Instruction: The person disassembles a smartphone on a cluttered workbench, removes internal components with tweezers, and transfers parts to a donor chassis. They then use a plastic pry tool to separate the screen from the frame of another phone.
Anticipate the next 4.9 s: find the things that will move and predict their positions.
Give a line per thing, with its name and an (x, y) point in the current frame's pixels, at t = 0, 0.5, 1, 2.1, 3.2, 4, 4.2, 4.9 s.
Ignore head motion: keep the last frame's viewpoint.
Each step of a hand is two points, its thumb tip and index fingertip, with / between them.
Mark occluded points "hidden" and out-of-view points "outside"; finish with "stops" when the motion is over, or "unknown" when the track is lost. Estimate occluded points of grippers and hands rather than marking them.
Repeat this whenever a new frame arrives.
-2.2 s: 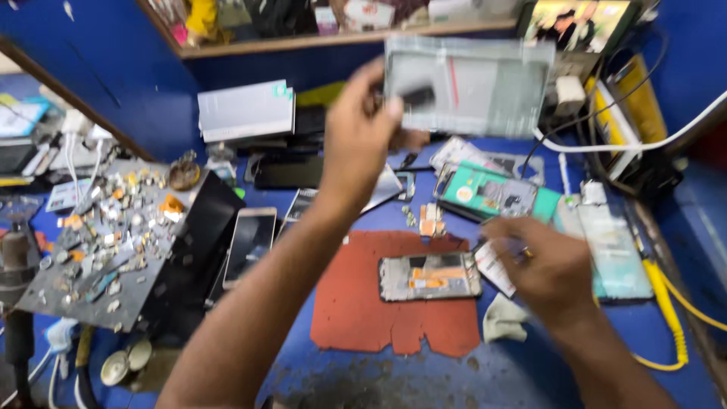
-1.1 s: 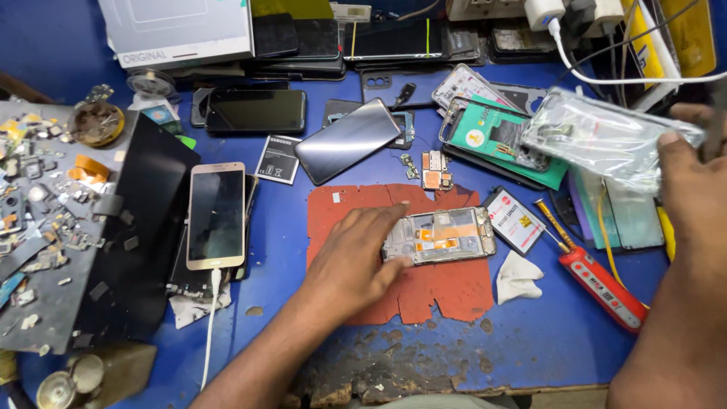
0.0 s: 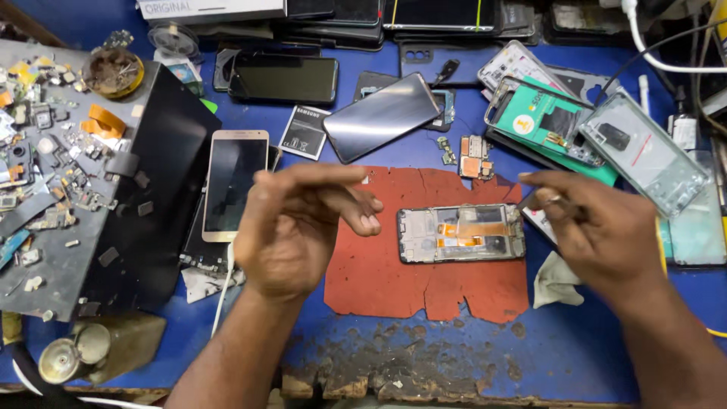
metal tweezers: (541, 200) (562, 197) (574, 194) (589, 192) (573, 194) (571, 193) (572, 192) (566, 193)
phone chassis with orange flex cables: (461, 233) (460, 233) (463, 235) (442, 231) (442, 231) (442, 231) (442, 231) (449, 230)
left hand: (262, 168)/(349, 165) (417, 256)/(424, 187) (421, 272)/(435, 189) (354, 190)/(374, 173) (367, 205)/(387, 189) (382, 203)/(388, 191) (380, 203)/(388, 189) (407, 241)/(412, 203)
right hand: (539, 193)/(534, 176) (547, 190)/(541, 169) (555, 182)/(549, 168) (561, 180)/(557, 175) (556, 184)/(554, 169) (559, 186)/(556, 172) (555, 182)/(553, 170) (556, 184)/(551, 169)

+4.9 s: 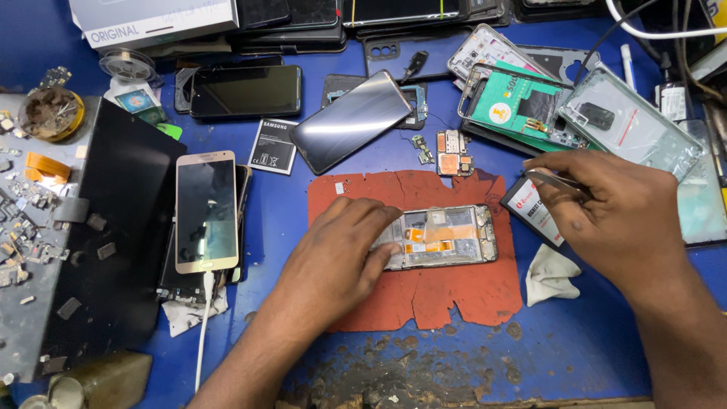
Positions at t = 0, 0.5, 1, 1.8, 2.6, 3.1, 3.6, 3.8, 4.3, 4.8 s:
metal tweezers: (557, 184) (566, 179) (574, 152) (595, 82) (608, 264) (553, 304) (487, 359) (467, 363) (473, 387) (486, 362)
white foam sleeve: hidden hidden hidden (385, 114) (271, 334) (190, 363) stops
white phone frame with blue and black patches: hidden hidden hidden hidden (487, 260) (449, 327) (389, 296) (395, 306) (386, 361) (404, 325)
left hand: (393, 252)/(395, 211) (396, 277)/(410, 212) (401, 265)/(407, 212) (268, 193)/(275, 130) (200, 316)/(206, 283) (412, 346)/(433, 306) (389, 312)/(399, 236) (414, 338)/(403, 238) (277, 379)/(303, 277) (368, 378)/(339, 271)

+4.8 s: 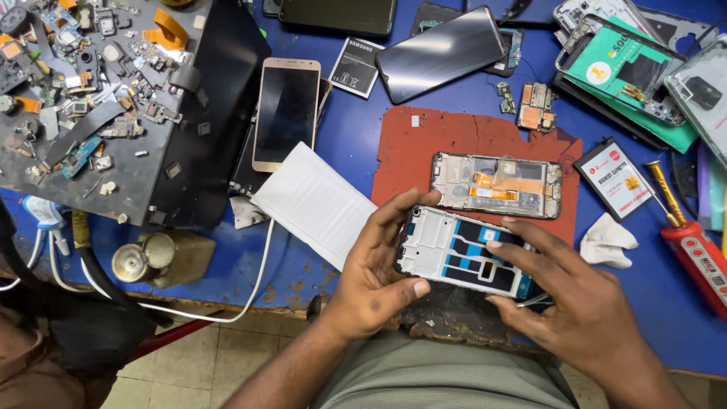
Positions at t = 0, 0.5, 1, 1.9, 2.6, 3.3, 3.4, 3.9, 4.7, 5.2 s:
metal tweezers: (534, 301) (534, 296) (545, 282) (571, 218) (526, 212) (507, 241) (507, 241) (492, 250) (527, 218) (535, 212)
white phone frame with blue and black patches: (466, 252) (467, 256) (480, 247) stops
left hand: (430, 287)/(413, 192) (424, 278)/(412, 191) (403, 225)/(404, 180) (442, 208)/(447, 130) (442, 210)/(440, 124) (443, 209)/(441, 126) stops
right hand: (493, 301)/(498, 246) (499, 303)/(494, 246) (512, 288)/(510, 240) (511, 211)/(517, 194) (475, 209)/(485, 199) (469, 217)/(476, 210) (470, 217)/(476, 210) (469, 220)/(459, 207) (477, 209)/(476, 193) (488, 203)/(487, 189)

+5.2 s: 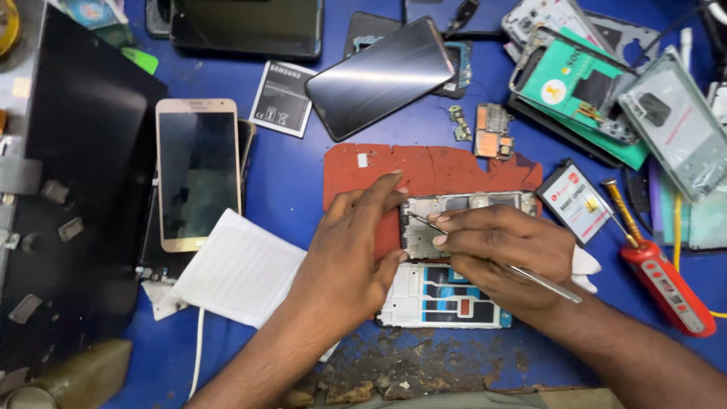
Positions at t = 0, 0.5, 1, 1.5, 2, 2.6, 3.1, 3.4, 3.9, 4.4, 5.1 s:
metal tweezers: (500, 261) (534, 199) (518, 204) (524, 204) (533, 207) (538, 209) (533, 217) (555, 239) (501, 379) (497, 366) (461, 344)
tiny rectangular phone component: hidden hidden (432, 237) (424, 236) (422, 234) (412, 228) (426, 237) (434, 247) (418, 272) (402, 294) (402, 294)
left hand: (402, 260)/(394, 172) (407, 245)/(407, 199) (434, 259)/(436, 221) (420, 245)/(427, 223) (417, 248)/(425, 223) (405, 231)/(413, 214) (416, 240)/(420, 209) (400, 241)/(404, 201) (375, 306)/(380, 290) (375, 328)/(378, 297) (382, 338)/(372, 258)
right hand: (449, 249)/(447, 238) (494, 214)/(501, 203) (484, 221)/(489, 208) (487, 224)/(494, 206) (489, 223)/(501, 204) (485, 223)/(497, 207) (483, 234)/(497, 213) (488, 251)/(511, 246) (442, 335)/(454, 333) (439, 335)/(445, 327) (418, 322)/(417, 316)

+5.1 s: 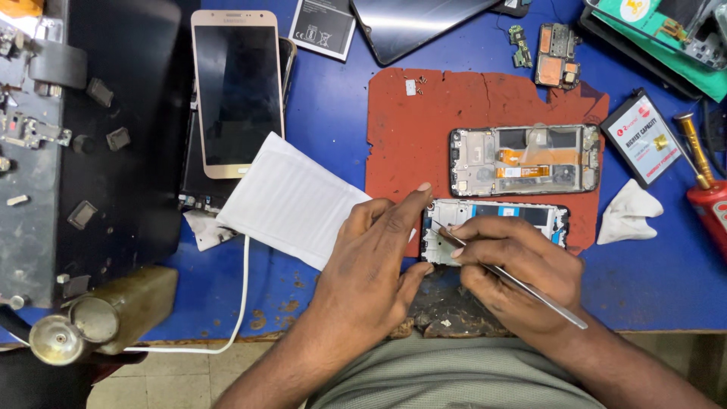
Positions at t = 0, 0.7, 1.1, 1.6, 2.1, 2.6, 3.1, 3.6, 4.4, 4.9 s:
metal tweezers: (511, 278) (513, 264) (505, 266) (514, 262) (518, 265) (519, 261) (516, 277) (538, 234) (538, 262) (525, 230)
tiny rectangular phone component: (450, 228) (450, 228) (450, 228) (450, 228) (450, 228) (450, 228) (450, 228) (450, 228) (451, 229) (433, 224)
right hand: (463, 258)/(465, 251) (462, 246)/(468, 239) (458, 251)/(465, 244) (462, 250)/(471, 244) (464, 252)/(474, 246) (466, 248)/(475, 242) (458, 257)/(468, 248) (471, 216)/(474, 208) (485, 256)/(502, 240) (471, 239)/(494, 218)

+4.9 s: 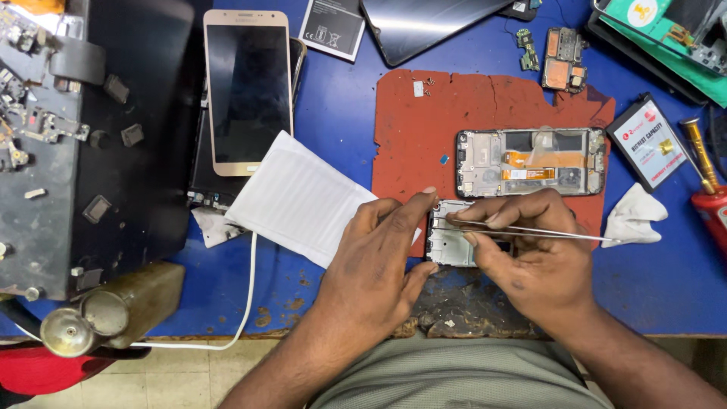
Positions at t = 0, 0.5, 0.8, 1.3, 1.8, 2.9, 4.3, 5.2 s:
metal tweezers: (528, 232) (577, 227) (460, 277) (444, 293) (487, 279) (573, 320) (572, 274) (682, 209)
white phone frame with blue and black patches: (483, 235) (483, 235) (483, 235) (483, 235) (483, 235) (523, 265) (512, 238) (526, 238)
left hand: (434, 273)/(428, 192) (436, 273)/(429, 192) (434, 273)/(428, 191) (430, 274)/(429, 192) (434, 276)/(430, 187) (444, 233)/(442, 214) (357, 231)/(377, 210) (467, 284)/(474, 210)
right hand: (475, 240)/(498, 219) (504, 232)/(518, 219) (463, 253)/(448, 223) (454, 270)/(432, 229) (482, 259)/(462, 219) (528, 289)/(571, 242) (536, 275)/(559, 218) (693, 211)/(669, 218)

